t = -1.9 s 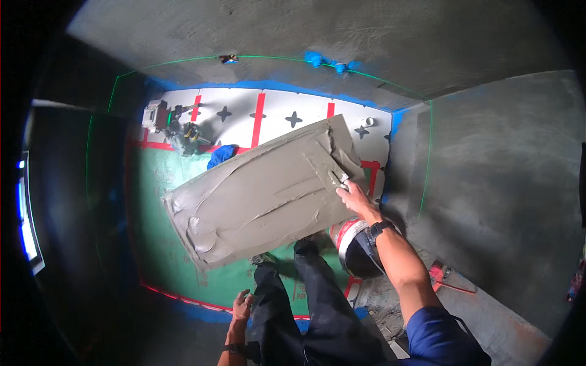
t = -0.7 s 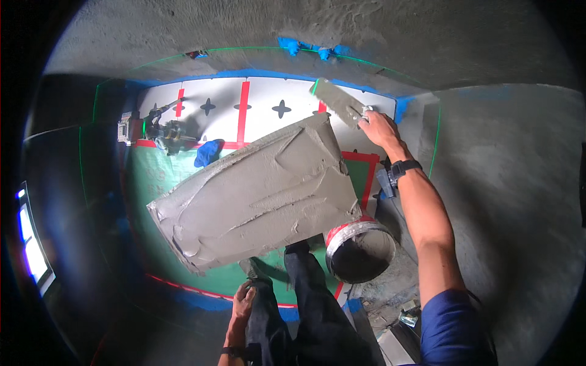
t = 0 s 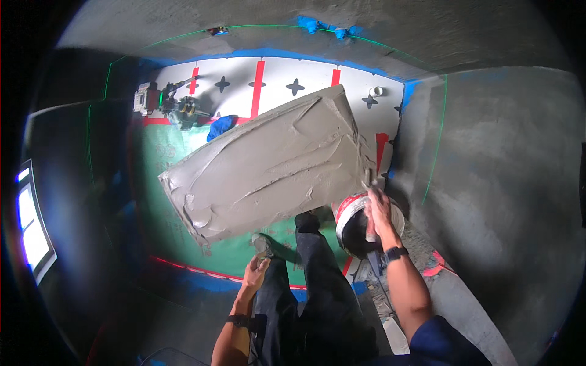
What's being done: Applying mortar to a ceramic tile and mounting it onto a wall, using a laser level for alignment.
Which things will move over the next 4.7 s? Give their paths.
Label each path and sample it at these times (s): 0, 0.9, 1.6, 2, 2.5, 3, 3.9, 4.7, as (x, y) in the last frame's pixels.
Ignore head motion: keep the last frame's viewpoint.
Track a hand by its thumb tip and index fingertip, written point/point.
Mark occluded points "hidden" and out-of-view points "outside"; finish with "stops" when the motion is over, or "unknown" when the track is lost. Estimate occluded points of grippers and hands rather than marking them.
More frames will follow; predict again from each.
flat steel trowel with red handle: (368, 178) (295, 223) (266, 243) (225, 225) (222, 244) (226, 229) (209, 200) (237, 232)
left hand: (267, 261)/(265, 254) (217, 287)/(218, 284) (225, 293)/(226, 288) (222, 292)/(224, 288) (226, 293)/(228, 288) (230, 293)/(232, 288) (226, 293)/(229, 289) (230, 286)/(232, 281)
right hand: (368, 191)/(369, 199) (296, 236)/(295, 241) (263, 258)/(269, 258) (233, 246)/(240, 241) (226, 259)/(231, 258) (230, 245)/(234, 245) (215, 220)/(225, 216) (243, 249)/(248, 247)

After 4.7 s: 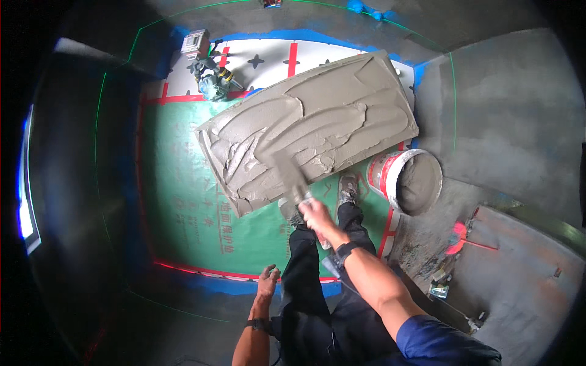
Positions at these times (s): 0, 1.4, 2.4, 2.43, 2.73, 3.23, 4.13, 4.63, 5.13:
flat steel trowel with red handle: (296, 183) (409, 138) (433, 130) (431, 128) (428, 103) (415, 72) (405, 75) (440, 131) (386, 112)
left hand: (275, 270)/(274, 266) (347, 220)/(337, 219) (384, 210)/(372, 210) (383, 210)/(372, 211) (383, 212)/(371, 213) (386, 210)/(375, 211) (362, 227)/(354, 226) (483, 152)/(492, 144) (475, 177)/(486, 171)
right hand: (305, 203)/(307, 202) (418, 159)/(419, 158) (445, 142)/(444, 142) (445, 141)/(443, 141) (438, 116)/(437, 117) (428, 86)/(425, 88) (413, 88)/(413, 88) (419, 145)/(417, 144) (415, 166)/(409, 163)

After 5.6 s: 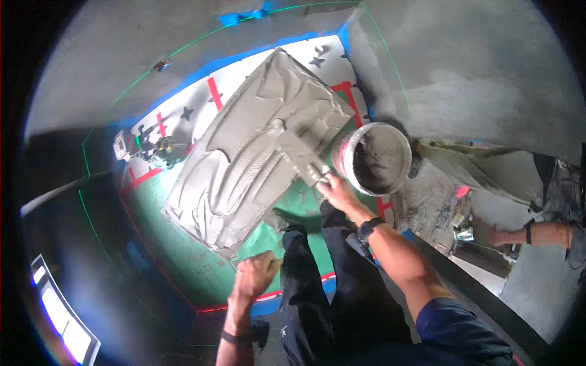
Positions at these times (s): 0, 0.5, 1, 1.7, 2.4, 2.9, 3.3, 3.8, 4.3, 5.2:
flat steel trowel with red handle: (308, 165) (276, 193) (337, 147) (284, 200) (332, 147) (337, 181) (304, 212) (271, 236) (263, 256) (244, 271)
left hand: (279, 261)/(271, 265) (277, 276)/(268, 278) (280, 278)/(272, 279) (279, 282)/(271, 282) (290, 273)/(285, 274) (314, 266)/(307, 267) (317, 265)/(310, 267) (297, 285)/(293, 286) (282, 298)/(279, 299) (274, 314)/(273, 315)
right hand: (320, 183)/(325, 177) (290, 205)/(294, 199) (338, 154)/(343, 158) (300, 213)/(303, 217) (332, 167)/(332, 164) (341, 201)/(344, 201) (323, 219)/(323, 212) (293, 242)/(292, 236) (285, 261)/(282, 255) (254, 273)/(259, 265)

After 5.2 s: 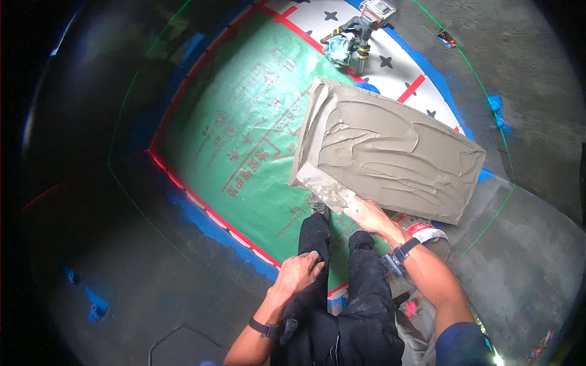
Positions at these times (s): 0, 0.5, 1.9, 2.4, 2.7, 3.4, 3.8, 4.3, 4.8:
flat steel trowel with red handle: (331, 192) (369, 194) (441, 173) (481, 179) (494, 173) (469, 214) (457, 220) (436, 264) (420, 261)
left hand: (322, 265)/(313, 263) (314, 257)/(306, 255) (328, 242)/(321, 239) (396, 240)/(388, 237) (437, 239)/(431, 237) (457, 236)/(451, 235) (443, 246)/(436, 243) (334, 231)/(327, 227) (278, 145)/(272, 145)
right hand: (347, 208)/(354, 205) (380, 209)/(384, 202) (433, 190)/(436, 188) (483, 195)/(481, 193) (493, 191)/(490, 189) (470, 228)/(468, 230) (456, 238)/(455, 239) (419, 285)/(426, 279) (445, 252)/(449, 249)

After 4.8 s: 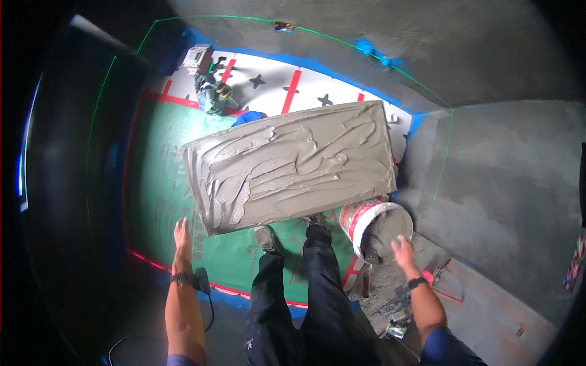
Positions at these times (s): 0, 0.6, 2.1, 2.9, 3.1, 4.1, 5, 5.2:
large rectangular ceramic tile: (290, 167) (300, 176) (309, 236) (313, 269) (310, 271) (202, 266) (202, 273) (184, 276)
left hand: (189, 219)/(190, 219) (199, 199)/(208, 202) (241, 334)/(254, 325) (286, 358)/(293, 347) (283, 359)/(291, 347) (188, 336)/(198, 330) (196, 350)/(209, 345) (187, 353)/(199, 349)
right hand: (394, 243)/(402, 236) (407, 139)/(403, 148) (393, 128)/(373, 119) (355, 200)/(321, 204) (343, 208)/(312, 211) (115, 204)/(127, 198) (118, 213)/(125, 206) (96, 229)/(104, 216)

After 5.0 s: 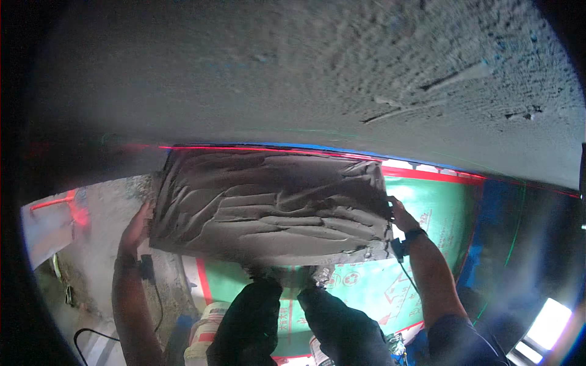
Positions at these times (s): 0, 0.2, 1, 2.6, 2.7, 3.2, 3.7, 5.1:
large rectangular ceramic tile: (273, 207) (279, 203) (283, 197) (292, 201) (182, 229) (163, 249) (153, 245) (204, 289)
left hand: (150, 199)/(158, 207) (145, 196)/(156, 207) (106, 209)/(108, 198) (155, 236)/(184, 196) (106, 290)/(117, 252) unknown
right hand: (395, 201)/(390, 197) (416, 214)/(411, 209) (490, 212)/(464, 206) (399, 210)/(397, 204) (271, 197)/(266, 189) (207, 223)/(199, 219) (185, 214)/(185, 215) (271, 200)/(245, 183)

